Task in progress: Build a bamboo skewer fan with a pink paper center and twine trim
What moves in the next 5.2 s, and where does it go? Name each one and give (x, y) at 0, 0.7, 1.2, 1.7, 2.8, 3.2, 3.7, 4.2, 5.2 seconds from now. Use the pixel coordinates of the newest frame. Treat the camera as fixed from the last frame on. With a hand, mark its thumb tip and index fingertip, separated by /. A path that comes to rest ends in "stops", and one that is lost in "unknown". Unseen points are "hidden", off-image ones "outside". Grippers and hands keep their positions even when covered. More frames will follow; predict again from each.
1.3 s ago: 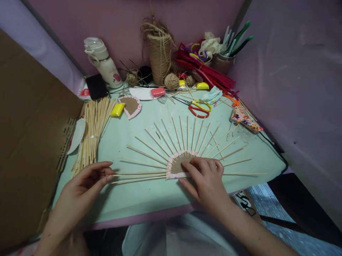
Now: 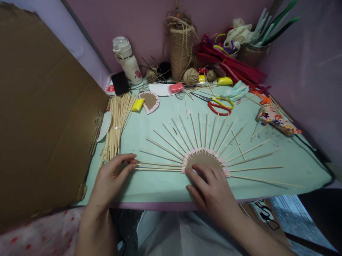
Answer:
cardboard semicircle fan with skewer ribs: (204, 162) (203, 162) (203, 160) (203, 160) (202, 160) (202, 160) (202, 160) (201, 157) (190, 133)
left hand: (135, 162)/(135, 157) (130, 156)/(133, 153) (149, 132)/(150, 128) (181, 140)/(181, 144) (183, 137)/(183, 141) (178, 176)/(184, 171) (189, 197)/(183, 177) (197, 179)/(195, 175) (185, 152)/(180, 148)
right hand: (191, 183)/(185, 169) (190, 185)/(187, 170) (190, 183)/(187, 168) (191, 181)/(188, 168) (193, 179)/(189, 169) (209, 193)/(202, 187) (224, 196)/(217, 190) (214, 183)/(209, 170) (218, 169)/(211, 155)

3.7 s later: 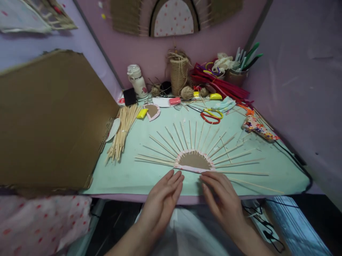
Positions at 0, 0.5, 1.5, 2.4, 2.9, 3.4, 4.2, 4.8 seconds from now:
cardboard semicircle fan with skewer ribs: (193, 161) (192, 157) (182, 135) (179, 123) (179, 125) (180, 126) stops
left hand: (176, 184)/(174, 170) (185, 171)/(182, 166) (175, 148)/(171, 144) (179, 130)/(177, 126) (180, 131)/(178, 126) (180, 132)/(178, 127) (183, 133)/(180, 128) (183, 133)/(180, 126)
right hand: (206, 186)/(199, 179) (201, 178)/(197, 166) (198, 158)/(196, 151) (199, 151)/(200, 137) (199, 146)/(204, 132) (197, 144)/(203, 130) (195, 140)/(205, 124) (195, 138)/(204, 120)

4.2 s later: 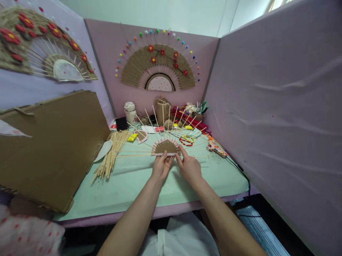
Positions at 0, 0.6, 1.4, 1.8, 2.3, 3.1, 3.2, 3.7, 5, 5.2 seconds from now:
right hand: (177, 155)/(182, 144) (176, 154)/(182, 141) (173, 152)/(175, 141) (171, 152)/(174, 140) (169, 151)/(172, 140) (167, 151)/(168, 141) (166, 152)/(167, 141) (164, 153)/(164, 142) (160, 158)/(160, 148) (159, 158)/(159, 149)

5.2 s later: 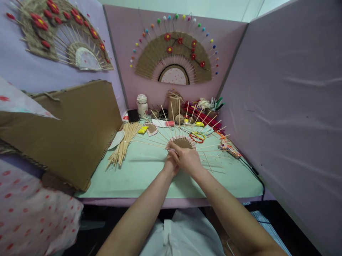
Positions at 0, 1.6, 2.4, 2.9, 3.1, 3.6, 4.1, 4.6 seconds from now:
cardboard semicircle fan with skewer ribs: (182, 144) (181, 146) (177, 151) (183, 164) stops
left hand: (176, 145)/(181, 144) (181, 148)/(180, 152) (183, 153)/(182, 151) (144, 185)/(145, 187) (127, 169)/(123, 172) (139, 170)/(133, 170) (139, 165)/(133, 166) (140, 164)/(135, 165)
right hand: (170, 151)/(170, 142) (169, 157)/(169, 147) (184, 160)/(181, 152) (189, 170)/(185, 166) stops

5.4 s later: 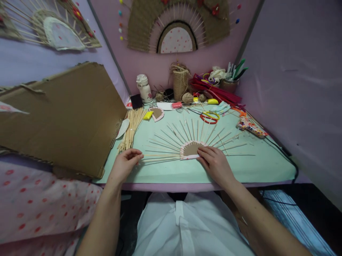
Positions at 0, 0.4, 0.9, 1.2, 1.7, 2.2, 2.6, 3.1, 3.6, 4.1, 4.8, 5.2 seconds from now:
single bamboo skewer: (161, 155) (161, 152) (165, 148) (169, 148) (184, 135) (159, 122) (201, 174) (220, 174) (212, 163) (249, 159) (255, 166) (225, 155)
left hand: (146, 154)/(142, 155) (146, 151)/(143, 150) (150, 141)/(148, 142) (161, 145)/(160, 145) (186, 133)/(186, 136) (158, 114)/(157, 119) (195, 156)/(191, 163) (208, 168)/(212, 165) (197, 162)/(198, 154) (200, 158)/(205, 152) (190, 159)/(195, 154) (191, 160)/(194, 155)
right hand: (198, 157)/(196, 152) (198, 157)/(195, 152) (192, 156)/(187, 154) (189, 156)/(186, 156) (189, 156)/(187, 156) (192, 155)/(189, 155) (199, 166)/(195, 164) (213, 157)/(214, 160) (201, 150)/(203, 152) (241, 148)/(242, 151) (248, 152)/(249, 155) (217, 143)/(217, 147)

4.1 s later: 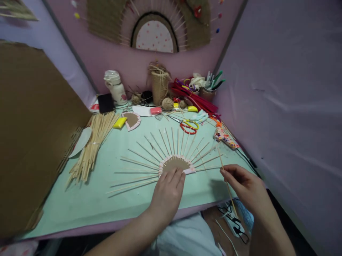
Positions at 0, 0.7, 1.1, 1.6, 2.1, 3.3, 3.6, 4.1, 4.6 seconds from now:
cardboard semicircle fan with skewer ribs: (176, 166) (168, 166) (166, 167) stops
single bamboo skewer: (227, 181) (232, 186) (205, 177) (192, 186) (191, 185) (189, 188) stops
left hand: (180, 182)/(185, 173) (169, 184)/(175, 175) (169, 185)/(173, 176) (169, 192)/(173, 177) (169, 194)/(175, 183) (83, 188)/(87, 182) (82, 186)/(85, 181) (80, 179)/(83, 171) (98, 161)/(99, 149)
right hand: (221, 171)/(221, 172) (227, 174)/(227, 174) (198, 166)/(198, 167) (185, 173)/(186, 177) (185, 176)/(187, 179) (183, 180)/(184, 179) stops

